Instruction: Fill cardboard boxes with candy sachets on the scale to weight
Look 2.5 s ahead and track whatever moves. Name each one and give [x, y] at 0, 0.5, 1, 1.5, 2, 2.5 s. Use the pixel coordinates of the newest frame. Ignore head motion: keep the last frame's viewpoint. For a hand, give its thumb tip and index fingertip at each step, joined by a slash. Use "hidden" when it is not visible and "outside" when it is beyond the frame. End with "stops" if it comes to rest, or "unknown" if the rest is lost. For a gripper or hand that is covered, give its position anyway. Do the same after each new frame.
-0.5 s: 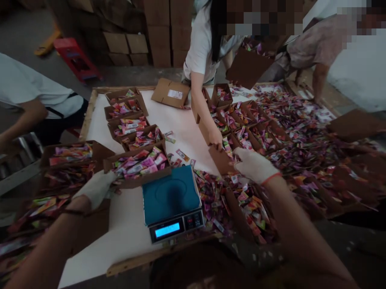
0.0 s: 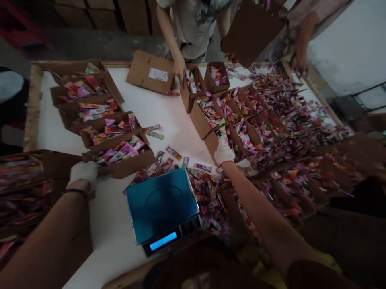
cardboard box of candy sachets: [224, 145] [184, 192] [156, 225] [155, 217] [154, 209] [163, 236]
right hand: [211, 154]/[214, 142] [188, 211]/[175, 207] [208, 199]/[202, 192] [165, 222]/[158, 207] [194, 192]/[186, 182] [218, 201]/[212, 196]

